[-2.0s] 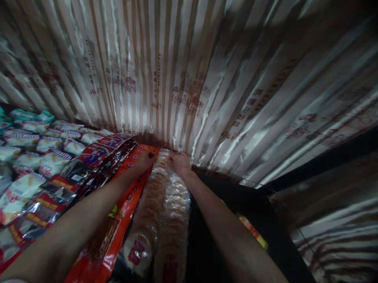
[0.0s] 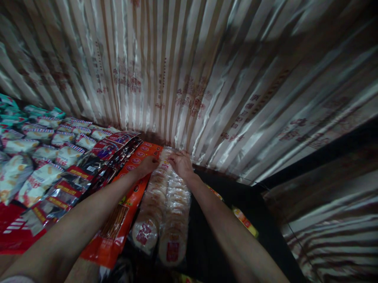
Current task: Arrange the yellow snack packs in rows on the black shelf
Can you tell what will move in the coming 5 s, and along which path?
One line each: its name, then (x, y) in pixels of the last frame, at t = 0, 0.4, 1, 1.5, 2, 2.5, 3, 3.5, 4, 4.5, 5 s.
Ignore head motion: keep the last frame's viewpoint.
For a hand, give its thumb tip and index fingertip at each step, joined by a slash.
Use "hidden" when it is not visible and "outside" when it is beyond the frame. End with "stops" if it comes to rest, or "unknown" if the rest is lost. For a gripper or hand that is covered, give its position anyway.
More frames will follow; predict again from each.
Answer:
left hand: (157, 165)/(159, 167) (158, 163)/(158, 164) (159, 173)/(159, 174) (157, 168)/(158, 171) (151, 170)/(150, 170) (154, 175)/(154, 177) (153, 174)/(153, 174) (155, 179)/(152, 182) (153, 179)/(154, 180) (150, 180)/(147, 180) (149, 187)/(149, 187)
right hand: (168, 161)/(168, 161) (169, 165)/(170, 167) (170, 165)/(169, 167) (168, 172)/(168, 172) (168, 171)/(168, 173) (168, 171)/(167, 171) (166, 177)/(166, 179) (165, 176)/(167, 177) (162, 179)/(162, 179) (164, 184)/(164, 185) (161, 188)/(162, 189)

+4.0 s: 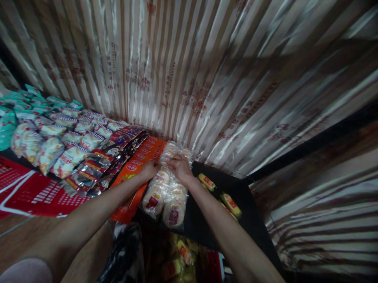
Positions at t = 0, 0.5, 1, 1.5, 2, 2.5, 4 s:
left hand: (160, 166)/(160, 167) (158, 166)/(154, 167) (156, 172)/(156, 173) (156, 172)/(153, 173) (156, 175)/(155, 177) (155, 182)/(151, 179) (179, 151)/(181, 153)
right hand: (167, 166)/(167, 166) (169, 170)/(168, 171) (167, 172)/(167, 173) (168, 176)/(169, 178) (166, 177)/(165, 176) (167, 179)/(167, 182) (199, 152)/(195, 153)

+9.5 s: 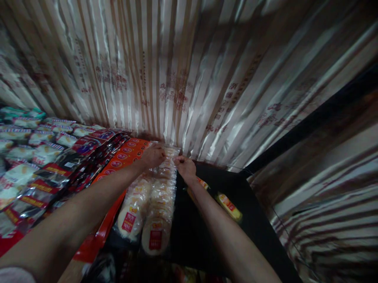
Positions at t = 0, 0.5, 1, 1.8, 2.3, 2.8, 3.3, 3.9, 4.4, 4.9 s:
left hand: (164, 157)/(163, 158) (163, 156)/(163, 158) (163, 156)/(163, 158) (161, 161)/(162, 162) (161, 163)/(160, 164) (160, 165)/(158, 166) (158, 170)/(157, 171) (159, 171)/(158, 171) (159, 176)/(157, 176) (160, 179)/(159, 179)
right hand: (175, 160)/(174, 162) (174, 164)/(175, 165) (174, 165)/(173, 166) (171, 170)/(172, 174) (172, 166)/(172, 169) (171, 173)/(173, 176) (172, 170)/(173, 173) (173, 181)/(173, 182) (175, 182)/(177, 183) (171, 186)/(171, 190)

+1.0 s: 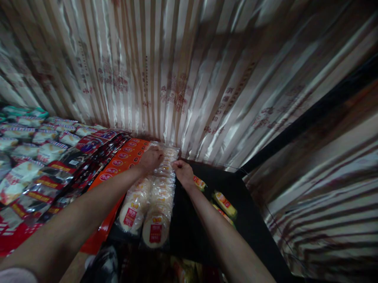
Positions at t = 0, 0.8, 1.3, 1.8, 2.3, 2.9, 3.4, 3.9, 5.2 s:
left hand: (163, 156)/(163, 158) (161, 160)/(162, 162) (162, 163)/(160, 163) (160, 164)/(159, 166) (158, 169)/(158, 170) (159, 170)/(158, 170) (159, 174)/(158, 174) (160, 177)/(159, 178) (158, 188)/(155, 185)
right hand: (173, 164)/(172, 166) (170, 170)/(171, 173) (172, 166)/(171, 168) (171, 172)/(172, 175) (171, 170)/(173, 172) (173, 180)/(173, 180) (174, 181)/(176, 182) (171, 184)/(171, 188) (169, 190)/(173, 187)

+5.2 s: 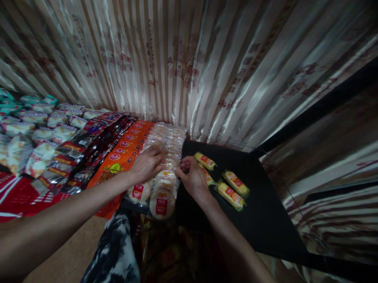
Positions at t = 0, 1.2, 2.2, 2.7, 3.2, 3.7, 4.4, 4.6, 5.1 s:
row of clear-wrapped round rice crackers: (147, 166) (147, 166) (144, 162) (148, 159) stops
row of clear-wrapped round rice crackers: (168, 167) (169, 168) (168, 167) (169, 163) (169, 161) (172, 163) (172, 162) (172, 163) (172, 159)
left hand: (165, 166)/(162, 164) (166, 175)/(162, 175) (159, 205)/(152, 188) (160, 200)/(158, 184) (172, 197)/(165, 178) (171, 196)/(165, 179) (170, 196)/(165, 179) (172, 196)/(165, 179) (174, 195)/(166, 179)
right hand: (175, 168)/(181, 165) (175, 180)/(185, 189) (176, 183)/(181, 192) (179, 170)/(182, 176) (193, 123)/(190, 124) (178, 127)/(176, 128) (176, 129)/(175, 134) (176, 130)/(178, 134) (165, 121)/(167, 121)

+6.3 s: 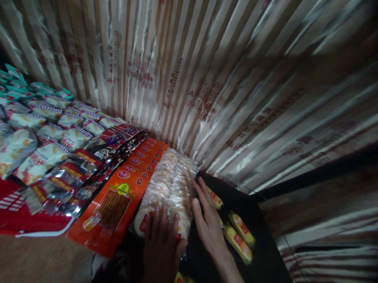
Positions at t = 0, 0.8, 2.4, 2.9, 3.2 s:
row of clear-wrapped round rice crackers: (181, 193) (181, 199) (178, 201) stops
left hand: (182, 238)/(178, 217) (157, 222)/(154, 200) unknown
right hand: (193, 202)/(193, 184) (185, 226)/(196, 207) (194, 195)/(197, 187) (203, 178)/(198, 169) (204, 176)/(196, 168)

